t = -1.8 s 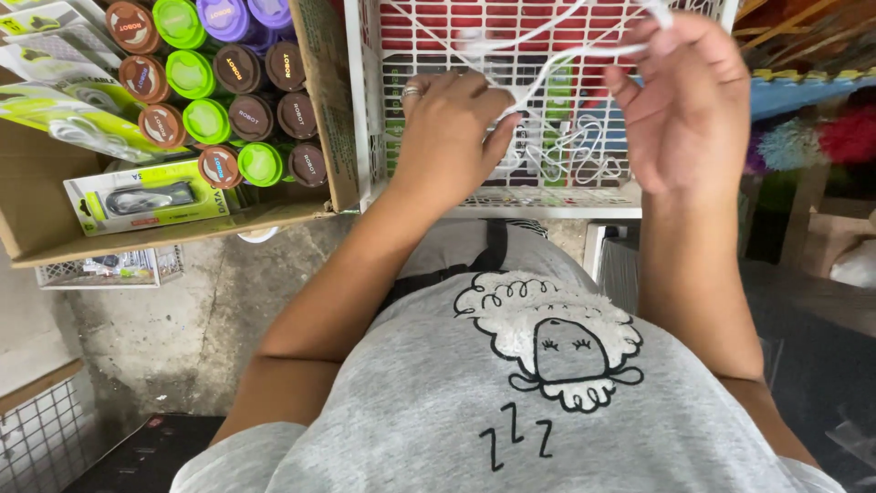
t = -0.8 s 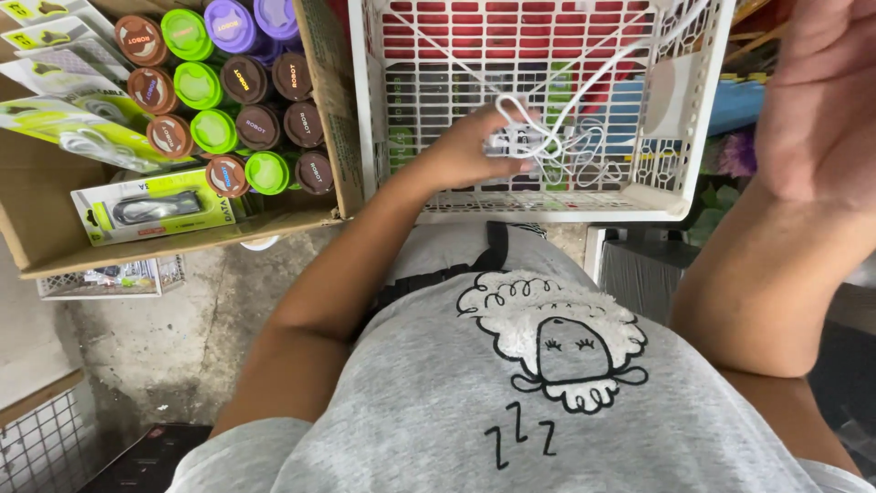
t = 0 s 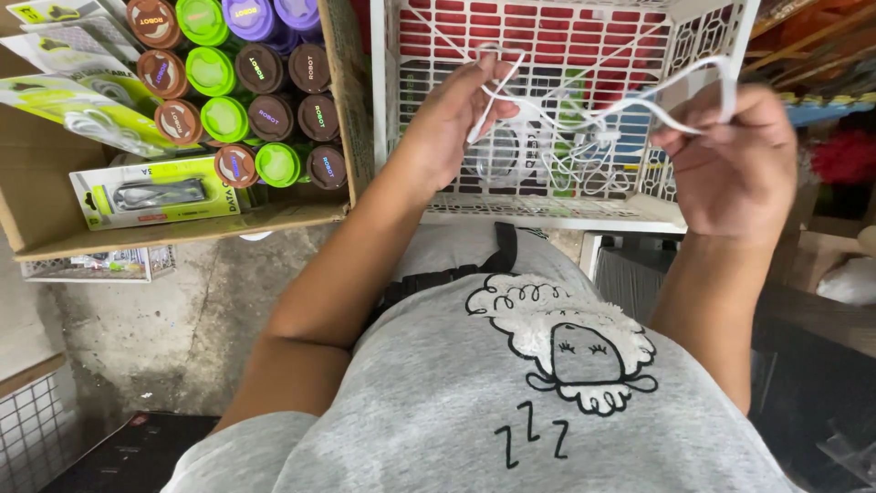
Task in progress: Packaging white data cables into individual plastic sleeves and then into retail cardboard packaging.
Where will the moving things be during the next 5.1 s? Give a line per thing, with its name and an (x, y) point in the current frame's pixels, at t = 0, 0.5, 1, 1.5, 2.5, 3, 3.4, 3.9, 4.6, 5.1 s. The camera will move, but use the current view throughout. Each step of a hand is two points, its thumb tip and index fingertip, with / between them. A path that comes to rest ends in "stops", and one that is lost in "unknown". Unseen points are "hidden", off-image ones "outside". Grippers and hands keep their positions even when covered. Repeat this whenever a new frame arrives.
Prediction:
white data cable: (602, 112) (542, 100) (537, 123) (481, 114) (508, 118) (493, 83) (479, 81) (520, 143) (484, 100) (447, 101)
left hand: (477, 56)/(512, 71) (549, 137)/(568, 117) (538, 126)/(512, 77) (496, 104)/(530, 91) (512, 123)/(508, 128) (485, 84)/(491, 89) (480, 84)/(489, 92) (538, 177)/(541, 153) (493, 89)/(507, 84) (456, 70)/(473, 40)
right hand: (715, 124)/(706, 134) (558, 133)/(573, 80) (559, 124)/(557, 104) (565, 105)/(560, 70) (539, 112)/(541, 105) (585, 110)/(567, 97) (529, 151)/(514, 120) (553, 120)/(545, 101) (504, 127)/(529, 104) (474, 185)/(490, 136)

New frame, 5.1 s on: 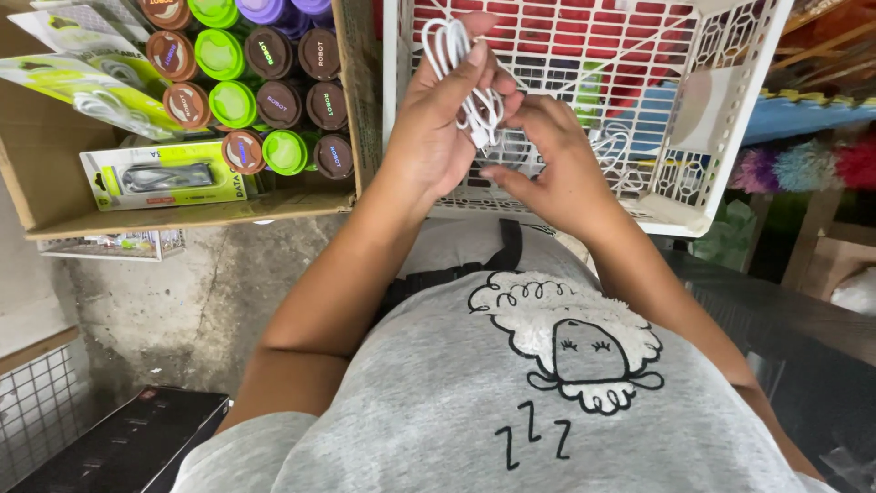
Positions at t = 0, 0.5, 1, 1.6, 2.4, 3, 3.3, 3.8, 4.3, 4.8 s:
white data cable: (465, 85) (478, 90) (512, 112) (514, 110) (491, 111) (499, 134) (507, 127) (501, 111) (516, 104) (515, 112)
left hand: (478, 53)/(496, 21) (496, 64)/(506, 38) (538, 119)/(555, 123) (530, 113)/(534, 111) (504, 78)/(524, 85) (517, 107)/(534, 111) (524, 129)/(543, 119) (523, 118)/(547, 86) (536, 119)/(553, 90) (541, 126)/(554, 88)
right hand: (488, 174)/(508, 123) (509, 149)/(517, 132) (534, 151)/(555, 59) (550, 99)/(546, 104) (509, 168)/(512, 148) (522, 167)/(529, 152) (556, 141)/(564, 126) (574, 124)/(585, 94) (580, 117)/(574, 97) (556, 139)/(569, 102)

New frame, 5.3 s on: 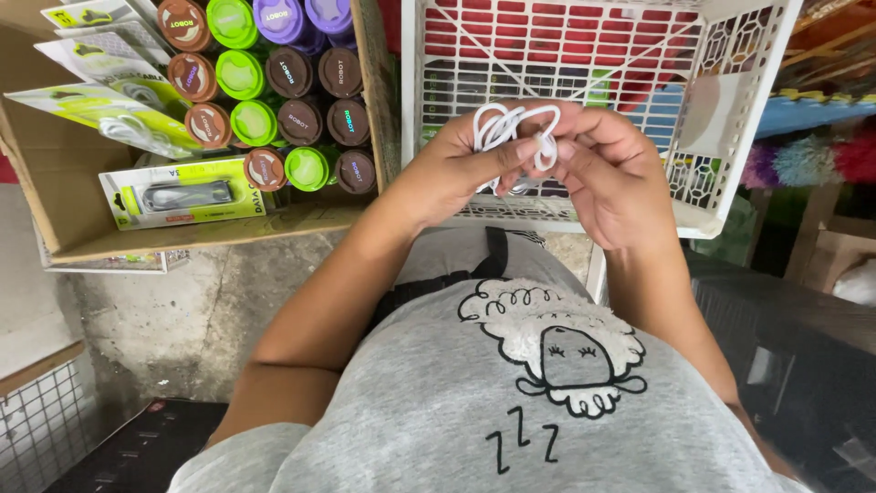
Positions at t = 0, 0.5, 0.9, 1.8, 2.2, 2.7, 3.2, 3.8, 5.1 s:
white data cable: (506, 131) (505, 126) (498, 120) (500, 131) (509, 118) (505, 111) (515, 112) (503, 120) (486, 212)
left hand: (532, 150)/(561, 109) (531, 140)/(554, 129) (519, 127)/(539, 119) (535, 150)/(543, 137) (535, 132)/(545, 103) (527, 127)/(538, 109) (522, 128)/(530, 89) (516, 141)/(528, 148) (539, 180)/(548, 173)
right hand: (564, 145)/(555, 128) (548, 149)/(550, 144) (554, 145)/(556, 142) (560, 157)/(570, 166) (551, 170)/(565, 170) (585, 162)/(575, 160) (589, 179)/(566, 169) (567, 150)/(575, 108) (513, 165)/(490, 173)

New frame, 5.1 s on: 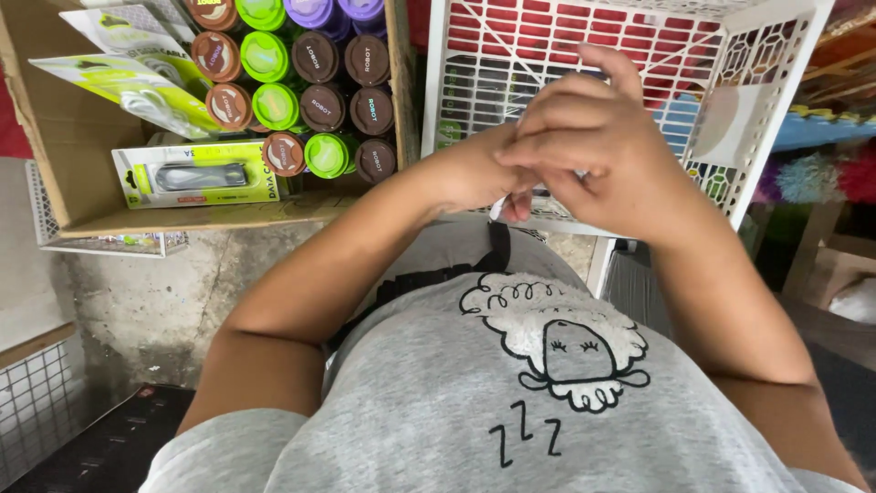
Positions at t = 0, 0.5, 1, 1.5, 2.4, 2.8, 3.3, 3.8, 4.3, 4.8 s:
white data cable: (498, 207) (545, 118) (548, 132) (555, 144) (560, 141) (547, 107) (524, 88) (518, 93) (521, 118) (511, 134)
left hand: (552, 176)/(561, 170) (547, 151)/(555, 108) (532, 146)/(533, 103) (538, 161)/(540, 108) (560, 164)/(532, 151) (517, 111)/(525, 153) (503, 94)/(524, 126) (493, 84)/(526, 81) (489, 82)/(530, 135) (476, 100)/(515, 183)
right hand: (529, 159)/(507, 166) (563, 163)/(553, 143) (538, 158)/(547, 108) (550, 163)/(556, 124) (553, 155)/(553, 131) (546, 136)/(559, 125) (530, 133)/(532, 111) (530, 126)/(530, 109) (533, 140)/(542, 134) (517, 168)/(530, 157)

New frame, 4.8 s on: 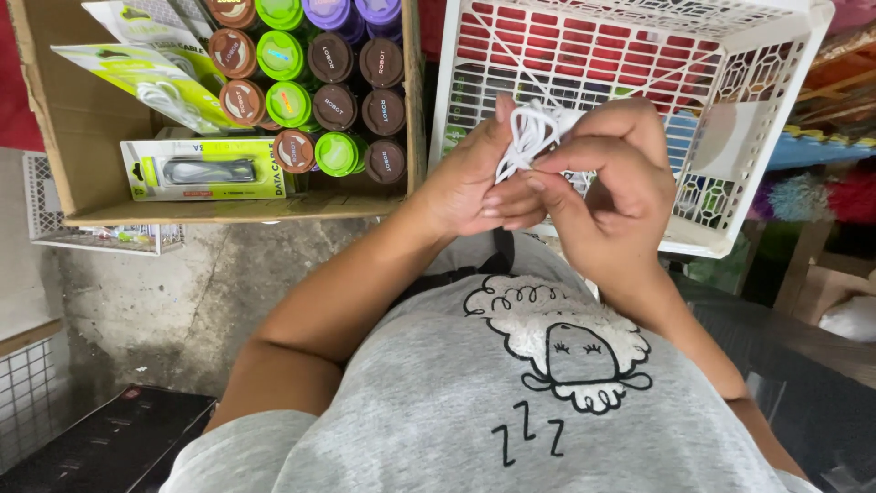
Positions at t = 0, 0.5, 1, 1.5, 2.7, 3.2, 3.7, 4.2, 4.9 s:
white data cable: (528, 140) (528, 156) (540, 149) (587, 103) (547, 136) (557, 122) (505, 154) (553, 100) (572, 75)
clear plastic sleeve: hidden hidden hidden (521, 158) (541, 132) (565, 123) (540, 136) (554, 48) (575, 33)
left hand: (496, 106)/(530, 188) (499, 109)/(530, 187) (521, 100)/(538, 192) (491, 58)/(497, 74) (527, 145)/(522, 146) (551, 153)/(551, 91) (502, 141)/(542, 114) outside outside
right hand: (533, 174)/(547, 163) (525, 180)/(550, 171) (546, 165)/(554, 119) (597, 93)/(607, 85) (546, 127)/(570, 101) (561, 108)/(590, 86) (553, 157)/(531, 125) (571, 126)/(590, 92) (595, 123)/(594, 96)

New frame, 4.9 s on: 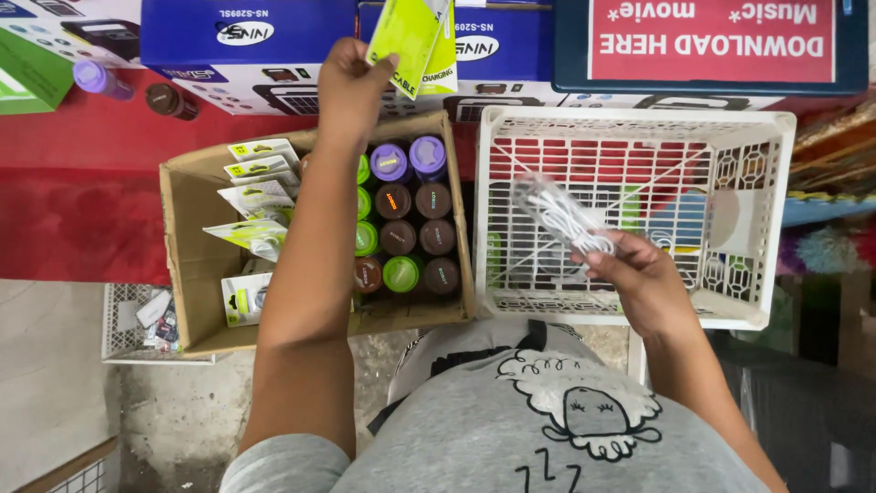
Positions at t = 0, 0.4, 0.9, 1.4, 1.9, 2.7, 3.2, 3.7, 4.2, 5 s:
white data cable: (568, 222) (600, 207) (567, 240) (536, 268) (552, 273) (551, 276) (554, 279) (560, 280) stops
clear plastic sleeve: (561, 216) (604, 207) (559, 241) (534, 272) (553, 282) (549, 280) (547, 279) (556, 280) stops
green and white data cable card: (409, 38) (460, 161) (485, 202) (466, 191) (447, 193) (469, 192) (485, 197) (488, 199) (471, 193) (477, 193)
left hand: (393, 58)/(380, 62) (390, 141)/(391, 122) (366, 170)/(448, 159) (450, 192)/(504, 172) (432, 194)/(496, 171) (454, 190)/(514, 170) (479, 197)/(532, 179) (530, 243)/(535, 185) (498, 228)/(508, 168) (500, 204)/(529, 178)
right hand: (594, 258)/(590, 236) (631, 238)/(630, 218) (601, 268)/(594, 252) (568, 294)/(552, 279) (581, 300)/(572, 283) (580, 302)/(568, 285) (580, 308)/(579, 289) (581, 302)/(575, 289) (581, 303)/(572, 288) (589, 304)/(580, 292)

